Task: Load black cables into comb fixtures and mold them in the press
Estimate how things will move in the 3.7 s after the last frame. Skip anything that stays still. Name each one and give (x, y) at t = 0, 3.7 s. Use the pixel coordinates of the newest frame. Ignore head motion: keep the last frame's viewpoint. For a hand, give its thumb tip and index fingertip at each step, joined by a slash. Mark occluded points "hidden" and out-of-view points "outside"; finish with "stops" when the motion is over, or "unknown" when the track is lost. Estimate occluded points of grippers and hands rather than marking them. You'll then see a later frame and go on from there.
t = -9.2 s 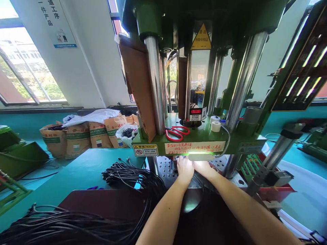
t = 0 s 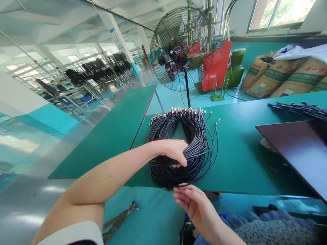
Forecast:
large bundle of black cables with metal plugs: (186, 151) outside
left hand: (184, 165)/(182, 165) (271, 113)/(269, 114)

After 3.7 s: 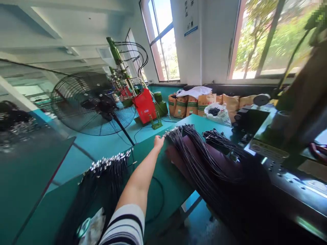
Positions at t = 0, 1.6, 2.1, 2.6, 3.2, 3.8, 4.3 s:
large bundle of black cables with metal plugs: (215, 177) outside hidden hidden hidden outside hidden

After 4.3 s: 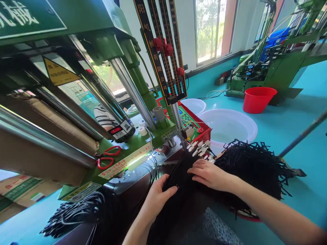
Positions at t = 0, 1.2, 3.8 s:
left hand: (179, 186)/(178, 182) (180, 185)/(179, 179) (146, 173)/(147, 174)
right hand: (194, 177)/(189, 173) (199, 179)/(201, 182) unknown

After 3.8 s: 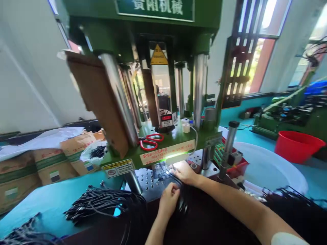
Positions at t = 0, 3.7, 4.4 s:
left hand: (179, 190)/(179, 192) (46, 223)/(17, 238) (34, 221)/(21, 229)

